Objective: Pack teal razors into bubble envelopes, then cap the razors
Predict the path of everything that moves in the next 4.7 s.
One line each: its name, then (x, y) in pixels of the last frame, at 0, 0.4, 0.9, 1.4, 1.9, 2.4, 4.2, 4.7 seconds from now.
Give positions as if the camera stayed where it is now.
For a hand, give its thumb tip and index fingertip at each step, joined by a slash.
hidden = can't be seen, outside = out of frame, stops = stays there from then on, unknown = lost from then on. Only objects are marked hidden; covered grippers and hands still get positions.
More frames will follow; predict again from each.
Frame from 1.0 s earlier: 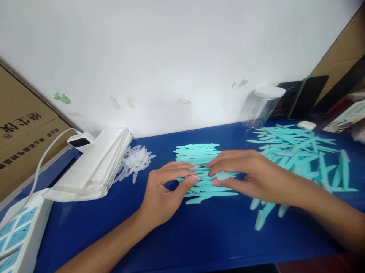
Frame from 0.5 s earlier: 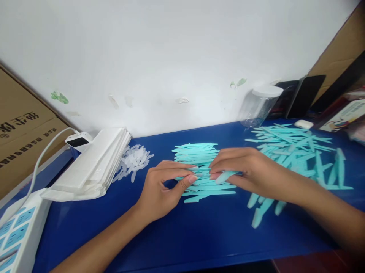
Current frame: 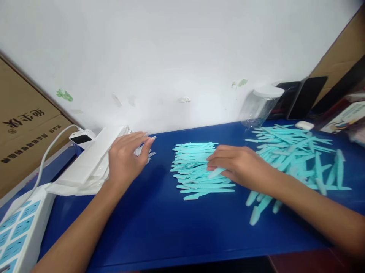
teal razor: (218, 171) (219, 164) (224, 155) (204, 164) (205, 167) (205, 167) hidden hidden
clear razor cap: (152, 138) (144, 142) hidden hidden hidden hidden hidden hidden
left hand: (151, 141)/(151, 139) (148, 146)/(144, 148) (141, 154)/(130, 159) (189, 172)/(191, 164) (187, 172)/(188, 169) (183, 167)/(181, 169) (155, 150)/(151, 141) (158, 152)/(156, 145)
right hand: (218, 170)/(211, 171) (210, 170)/(208, 167) (220, 156)/(213, 156) (213, 168)/(197, 164) (207, 170)/(200, 169) (204, 168)/(200, 171) (262, 141)/(267, 124) (262, 138)/(279, 134)

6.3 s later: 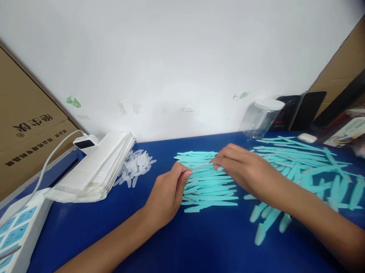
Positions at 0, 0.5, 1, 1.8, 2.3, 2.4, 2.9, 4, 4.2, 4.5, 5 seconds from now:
small bunch of teal razors: (204, 166) (215, 196) (222, 231) (193, 167) (194, 166) (193, 167) hidden hidden hidden hidden hidden
teal razor: hidden (212, 172) (224, 187) (227, 165) (244, 154) (238, 166) (230, 168) (231, 172) (229, 169) (231, 162) (228, 162)
clear razor cap: hidden hidden hidden hidden hidden hidden (132, 148) (152, 145) (148, 148) (142, 153) hidden
left hand: (188, 175)/(187, 183) (194, 183)/(195, 190) (202, 194)/(202, 205) (163, 154)/(165, 163) (166, 158)/(168, 165) (168, 160)/(169, 167) (140, 139)/(141, 146) (145, 146)/(147, 149) (145, 146)/(142, 150) (143, 153)/(138, 158) (167, 160)/(166, 152)
right hand: (222, 167)/(211, 168) (215, 177)/(213, 177) (211, 191)/(214, 199) (214, 170)/(212, 171) (225, 154)/(219, 167) (218, 167)/(218, 177) (216, 172)/(214, 174) (215, 174)/(215, 178) (216, 173)/(216, 173) (218, 166)/(217, 166) (217, 173)/(209, 154)

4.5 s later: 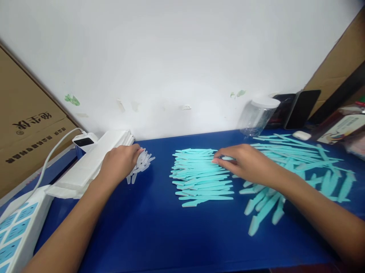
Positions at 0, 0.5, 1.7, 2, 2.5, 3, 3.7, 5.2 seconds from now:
teal razor: (227, 159) (224, 158) (216, 163) (207, 166) (205, 168) (231, 175) (226, 174) hidden
teal razor: hidden hidden (214, 180) (215, 187) (231, 199) (199, 176) (199, 176) hidden
left hand: (142, 150)/(137, 155) (165, 157)/(164, 149) (186, 170)/(184, 177) (192, 177)/(192, 182) (195, 177)/(195, 183) (189, 173)/(188, 176) (186, 174)/(184, 178) (148, 148)/(144, 152)
right hand: (214, 162)/(214, 163) (213, 168)/(207, 150) (214, 157)/(215, 172) (208, 168)/(204, 169) (212, 172)/(204, 175) (209, 182)/(207, 183) (211, 181)/(209, 183) (206, 174)/(203, 173)

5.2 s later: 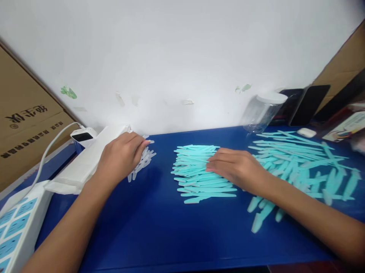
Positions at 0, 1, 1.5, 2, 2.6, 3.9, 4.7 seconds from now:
small bunch of teal razors: hidden hidden (277, 145) (263, 143) (249, 133) (206, 160) (224, 156)
left hand: (149, 143)/(145, 147) (139, 148)/(133, 149) (163, 157)/(160, 157) (165, 160)/(162, 160) (167, 161)/(165, 162) (174, 160)/(164, 176) (137, 145)/(129, 154)
right hand: (209, 170)/(206, 170) (255, 130)/(259, 131) unknown

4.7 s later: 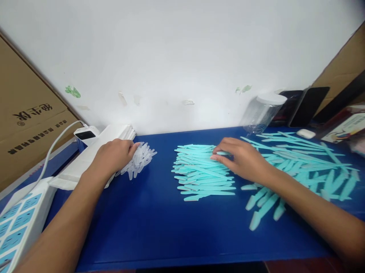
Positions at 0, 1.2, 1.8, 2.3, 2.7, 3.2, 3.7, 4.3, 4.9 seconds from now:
small bunch of teal razors: (222, 154) (205, 172) hidden hidden hidden hidden hidden hidden hidden
small bunch of teal razors: hidden hidden hidden (259, 144) (256, 144) (232, 136) (205, 160) (203, 163) (203, 173)
left hand: (139, 144)/(131, 153) (194, 180)/(186, 186) (154, 145)/(147, 151) (140, 145)/(133, 150) (148, 147)/(141, 150) (165, 154)/(163, 153) (187, 173)/(190, 163) (183, 166)/(185, 167) (189, 172)/(192, 175)
right hand: (213, 158)/(213, 156) (205, 181)/(198, 178) (210, 158)/(212, 158) (245, 140)/(247, 139) (258, 145)/(261, 147) (237, 137)/(240, 139) (211, 164)/(215, 166) (213, 167)/(210, 176) (207, 173)/(199, 176)

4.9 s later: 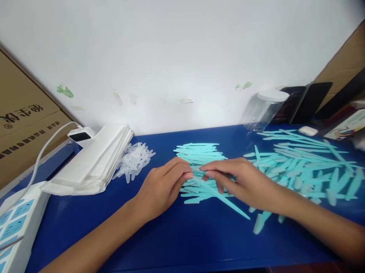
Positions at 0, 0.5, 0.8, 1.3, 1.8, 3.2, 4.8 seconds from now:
small bunch of teal razors: (203, 176) (204, 175) (205, 174) (203, 168) (201, 168) hidden hidden
left hand: (189, 175)/(192, 177) (183, 169)/(186, 173) (189, 176)/(190, 175) (186, 171)/(189, 171) (184, 174)/(188, 173) (148, 142)/(145, 142) (158, 153)/(156, 152)
right hand: (208, 175)/(199, 179) (205, 184)/(207, 185) (208, 181)/(206, 181) (212, 176)/(208, 174) (212, 178)/(209, 177) (207, 168)/(202, 166) unknown

